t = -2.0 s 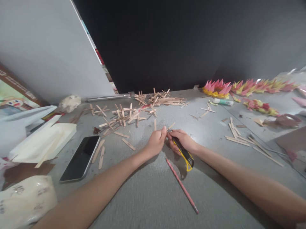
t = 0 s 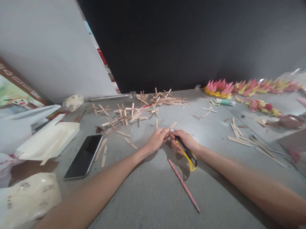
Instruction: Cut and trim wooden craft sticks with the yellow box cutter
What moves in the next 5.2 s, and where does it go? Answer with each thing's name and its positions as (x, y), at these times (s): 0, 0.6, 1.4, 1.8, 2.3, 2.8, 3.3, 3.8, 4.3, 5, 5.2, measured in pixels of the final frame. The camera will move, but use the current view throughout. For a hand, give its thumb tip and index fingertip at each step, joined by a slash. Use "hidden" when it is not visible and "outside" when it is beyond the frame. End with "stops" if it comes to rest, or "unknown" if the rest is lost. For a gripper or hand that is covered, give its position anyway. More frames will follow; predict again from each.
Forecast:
yellow and black box cutter: (185, 151) (186, 152) (186, 150) (181, 141) (177, 134) (178, 133) (177, 131) (176, 132) stops
wooden craft stick: (172, 127) (173, 127) (166, 125) (166, 119) (168, 125) (170, 126) (170, 125) (171, 126) (169, 128) stops
left hand: (171, 128)/(165, 138) (170, 128)/(162, 136) (166, 124)/(160, 133) (167, 124)/(166, 132) (171, 127)/(170, 134) (172, 133)/(172, 134) (173, 134)/(173, 133) (174, 135)/(173, 133) (172, 134)/(174, 122) stops
right hand: (171, 132)/(173, 138) (171, 133)/(174, 139) (174, 129)/(175, 136) (176, 130)/(168, 124) (174, 132)/(166, 127) (173, 131)/(168, 129) (173, 134)/(169, 130) (174, 134)/(171, 131) stops

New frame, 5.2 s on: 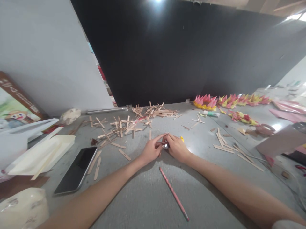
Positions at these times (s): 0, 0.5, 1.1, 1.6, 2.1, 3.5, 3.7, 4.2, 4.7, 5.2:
yellow and black box cutter: (169, 144) (169, 144) (174, 142) (173, 136) (177, 134) (177, 138) stops
wooden craft stick: (162, 141) (163, 139) (157, 135) (157, 133) (156, 131) (155, 131) (156, 132) (157, 132) (158, 131) (159, 137)
left hand: (164, 146)/(167, 135) (165, 146)/(165, 133) (161, 136)/(157, 128) (161, 137)/(158, 133) (160, 136)/(156, 135) (160, 136)/(155, 127) (160, 136)/(155, 127) (161, 137)/(157, 131) (161, 136)/(157, 136) (163, 137)/(161, 138)
right hand: (168, 144)/(163, 143) (167, 144)/(163, 143) (168, 140)/(170, 144) (167, 135)/(170, 131) (169, 134)/(172, 131) (175, 128)/(174, 128) stops

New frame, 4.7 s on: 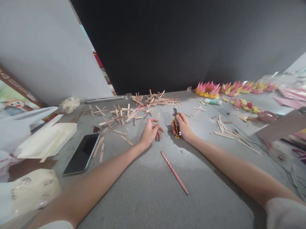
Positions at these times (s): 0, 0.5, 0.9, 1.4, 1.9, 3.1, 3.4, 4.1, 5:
yellow and black box cutter: (177, 125) (177, 124) (176, 125) (175, 122) (171, 127) (173, 132) stops
wooden craft stick: (158, 118) (159, 124) (166, 126) (163, 127) (161, 129) (167, 136) stops
left hand: (161, 123)/(157, 123) (163, 123)/(162, 125) (165, 125)/(164, 127) (161, 122)/(157, 121) (159, 122)/(156, 120) (164, 132)/(162, 133) stops
right hand: (175, 115)/(174, 116) (175, 115)/(174, 116) (172, 117)/(173, 117) (168, 123)/(170, 118) (163, 129)/(164, 125) (179, 133)/(166, 136) (177, 133)/(167, 136) (177, 133)/(167, 135) (176, 133)/(169, 137)

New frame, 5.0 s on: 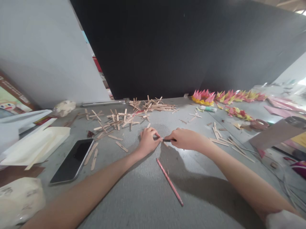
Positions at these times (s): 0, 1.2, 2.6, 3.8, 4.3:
yellow and black box cutter: (170, 140) (170, 140) (170, 141) (165, 129) (164, 133)
wooden craft stick: (164, 142) (161, 140) (162, 141) (154, 123) (153, 123)
left hand: (160, 138)/(159, 139) (161, 139)/(159, 139) (161, 139)/(159, 139) (146, 128)/(145, 122) (157, 129)/(154, 122)
right hand: (173, 140)/(166, 144) (171, 141)/(166, 144) (172, 140)/(166, 143) (164, 130)/(158, 123) (163, 135)/(158, 127)

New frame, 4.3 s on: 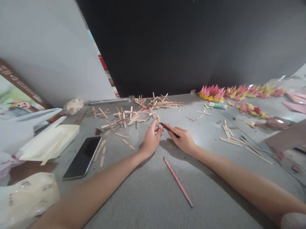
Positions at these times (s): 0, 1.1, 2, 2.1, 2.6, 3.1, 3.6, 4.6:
left hand: (163, 127)/(160, 119) (162, 129)/(158, 115) (163, 127)/(155, 115) (163, 127)/(156, 115) (165, 128)/(159, 117) (165, 129)/(160, 117) (163, 129)/(159, 118) (162, 128)/(156, 118)

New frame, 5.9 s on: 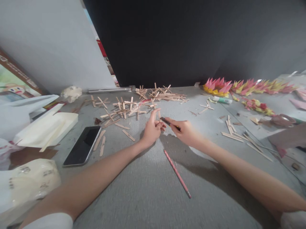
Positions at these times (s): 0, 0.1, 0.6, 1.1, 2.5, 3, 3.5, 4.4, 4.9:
yellow and black box cutter: (172, 125) (173, 124) (175, 126) (172, 127) (178, 118) (174, 127) (175, 126) (173, 122) (173, 124)
wooden craft stick: (160, 116) (160, 115) (160, 116) (155, 115) (163, 117) (165, 118) (166, 118) (160, 115) (163, 117)
left hand: (163, 123)/(161, 110) (163, 124)/(161, 110) (164, 123)/(161, 111) (164, 122)/(158, 110) (170, 124)/(163, 111) (169, 130)/(166, 113) (171, 129)/(166, 113) (167, 122)/(160, 109) (165, 125)/(164, 111)
right hand: (173, 127)/(165, 120) (172, 126)/(165, 120) (172, 123)/(165, 119) (170, 124)/(165, 118) (172, 121)/(172, 120) (170, 128)/(166, 124) (169, 127)/(167, 124) (173, 124)/(175, 128) (173, 126)/(176, 129)

